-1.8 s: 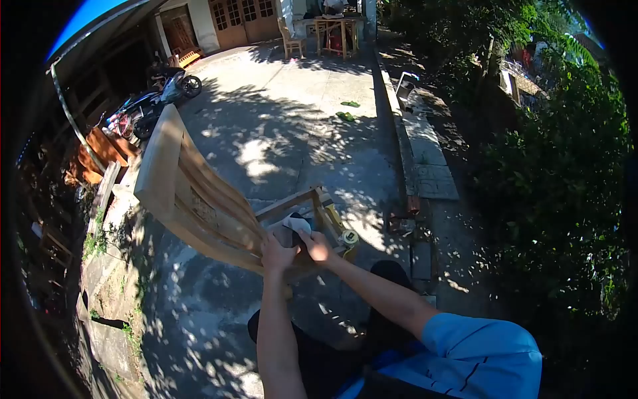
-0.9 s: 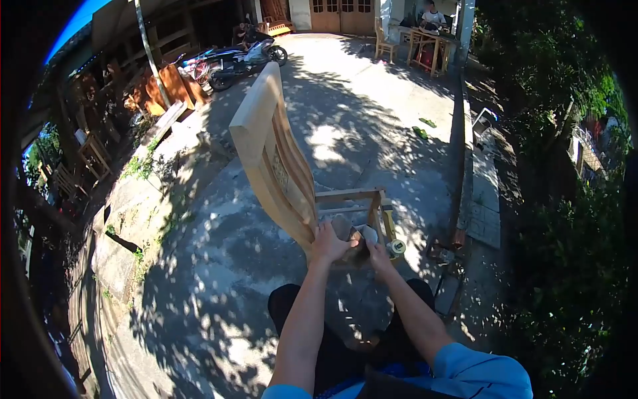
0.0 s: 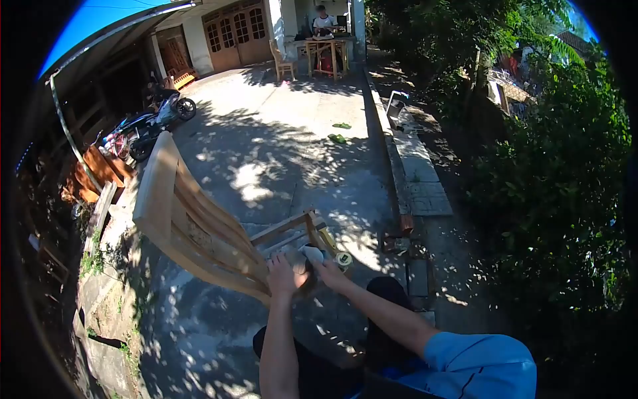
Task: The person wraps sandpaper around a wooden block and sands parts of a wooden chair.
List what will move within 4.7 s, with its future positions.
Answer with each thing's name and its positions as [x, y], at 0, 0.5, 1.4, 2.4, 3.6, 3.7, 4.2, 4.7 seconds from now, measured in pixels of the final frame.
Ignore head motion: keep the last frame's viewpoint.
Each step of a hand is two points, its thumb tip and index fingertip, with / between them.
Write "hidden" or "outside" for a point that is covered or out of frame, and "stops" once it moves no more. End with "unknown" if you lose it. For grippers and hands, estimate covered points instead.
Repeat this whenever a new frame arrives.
blue and white sandpaper sheet: [313, 255] [287, 262] [284, 252] [294, 247] [291, 248] [296, 253] [297, 258] [293, 259]
brown wooden block: [298, 266] [279, 276] [281, 270] [287, 264] [286, 266] [284, 270] [284, 273] [281, 274]
left hand: [306, 273]/[282, 253] [293, 283]/[263, 269] [295, 278]/[265, 263] [300, 270]/[271, 257] [300, 276]/[272, 261] [298, 277]/[268, 262] [294, 282]/[264, 267] [294, 281]/[263, 267]
right hand: [313, 258]/[312, 263] [294, 269]/[291, 280] [293, 260]/[293, 270] [299, 256]/[302, 263] [291, 256]/[297, 264] [293, 258]/[296, 267] [293, 264]/[297, 274] [292, 264]/[298, 273]

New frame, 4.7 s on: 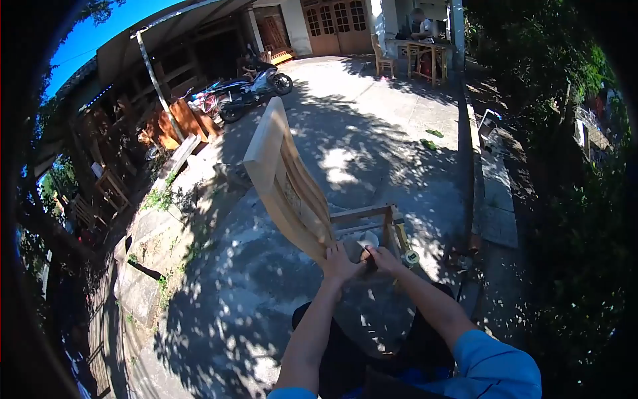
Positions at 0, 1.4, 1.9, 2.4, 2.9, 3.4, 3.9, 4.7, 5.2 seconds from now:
blue and white sandpaper sheet: [369, 242] [374, 249] [373, 248] [376, 250] [376, 246] [378, 247] [377, 250] [362, 231] [363, 227]
left hand: [364, 262]/[340, 242] [362, 264]/[339, 242] [362, 264]/[341, 241] [363, 266]/[342, 243] [367, 259]/[347, 235] [368, 261]/[349, 239] [365, 261]/[345, 239] [366, 261]/[346, 239] [367, 256]/[353, 235]
right hand: [367, 247]/[369, 258] [372, 254]/[373, 263] [372, 253]/[372, 265] [375, 255]/[373, 268] [376, 248]/[377, 259] [381, 253]/[385, 263] [379, 250]/[379, 256] [372, 247]/[376, 257] [369, 237]/[369, 240]

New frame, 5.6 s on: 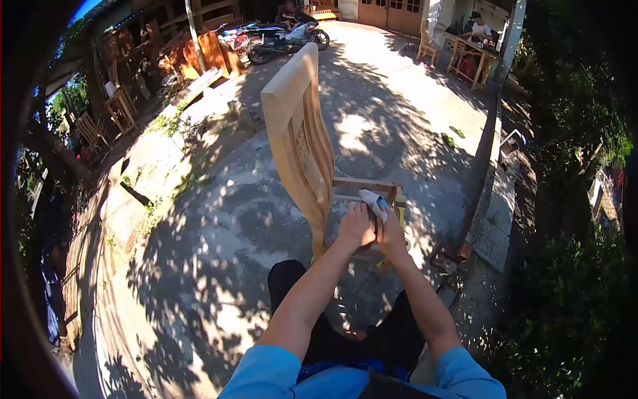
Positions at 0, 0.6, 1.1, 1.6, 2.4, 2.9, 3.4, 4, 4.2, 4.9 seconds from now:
blue and white sandpaper sheet: [375, 203] [366, 201] [353, 206] [352, 208] [418, 216] [404, 228] [386, 227] [378, 212] [383, 217] [385, 208]
brown wooden block: [369, 223] [356, 221] [348, 230] [350, 235] [369, 231] [366, 227] [361, 226] [347, 217] [346, 218] [364, 216]
left hand: [371, 224]/[363, 209] [366, 225]/[348, 207] [362, 229]/[351, 209] [361, 230]/[350, 210] [374, 239]/[355, 205] [383, 209]/[368, 196] [370, 201]/[356, 199] [351, 190]/[341, 190] [346, 187]/[340, 190] [372, 196]/[359, 197]
right hand: [379, 219]/[380, 209] [366, 222]/[365, 210] [353, 229]/[355, 217] [356, 234]/[357, 220] [412, 223]/[405, 232] [391, 239]/[392, 231] [373, 238]/[376, 230] [369, 230]/[371, 221] [369, 231]/[374, 221] [374, 233]/[377, 224]

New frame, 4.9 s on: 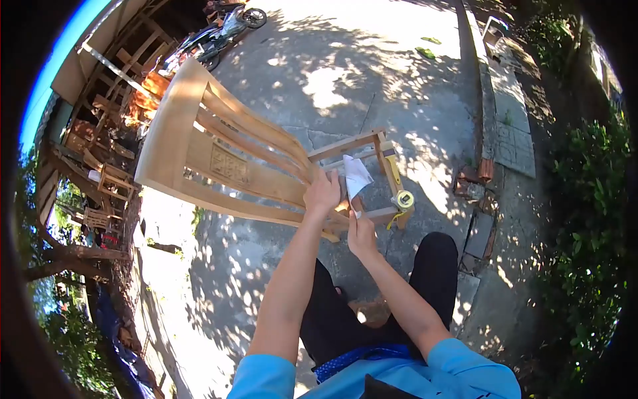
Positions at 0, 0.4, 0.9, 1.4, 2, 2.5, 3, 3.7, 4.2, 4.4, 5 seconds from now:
blue and white sandpaper sheet: [356, 178] [357, 168] [369, 191] [363, 196] [356, 185] [354, 183] [367, 200] [352, 201] [360, 200] [353, 201] [360, 198]
brown wooden block: [339, 195] [342, 194] [346, 198] [346, 197] [343, 190] [342, 198] [343, 200] [342, 204] stops
left hand: [337, 171]/[327, 175] [336, 173]/[327, 176] [336, 173]/[328, 176] [339, 171]/[327, 171] [338, 176]/[328, 176] [335, 181]/[323, 183] [331, 178]/[323, 183] [329, 184]/[321, 187] [332, 187]/[323, 190] [330, 185]/[321, 187] [330, 181]/[322, 183]
right hand: [352, 213]/[354, 200] [352, 209]/[355, 202] [358, 208]/[358, 207] [369, 201]/[367, 201] [357, 193]/[356, 195] [353, 212]/[354, 209] [355, 212]/[358, 212] [348, 218]/[346, 214] [356, 216]/[355, 212] [353, 217]/[353, 213] [358, 213]/[359, 212]

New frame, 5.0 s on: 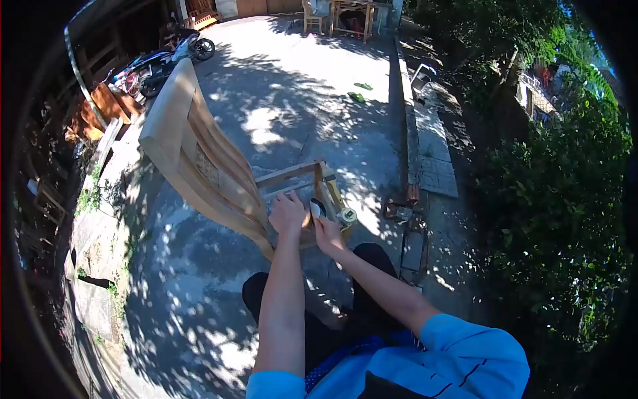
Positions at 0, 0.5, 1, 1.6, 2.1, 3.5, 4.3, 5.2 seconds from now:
left hand: [292, 192]/[281, 196] [294, 194]/[283, 198] [291, 190]/[280, 196] [290, 188]/[281, 195] [295, 188]/[284, 194] [278, 193]/[273, 200] stops

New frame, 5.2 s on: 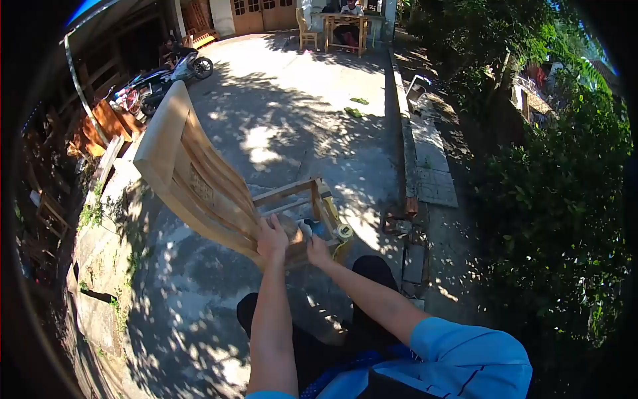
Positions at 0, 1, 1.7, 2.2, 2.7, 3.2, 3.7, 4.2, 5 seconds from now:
blue and white sandpaper sheet: [310, 230] [309, 229] [306, 218] [294, 212] [298, 225] [299, 222] [297, 217] [296, 215] [297, 222]
right hand: [307, 235]/[308, 237] [304, 230]/[305, 241] [304, 225]/[303, 240] [295, 237]/[288, 224] [309, 253]/[296, 235] [308, 251]/[296, 231] [305, 244]/[293, 225] [304, 240]/[292, 219] [302, 247]/[291, 227]

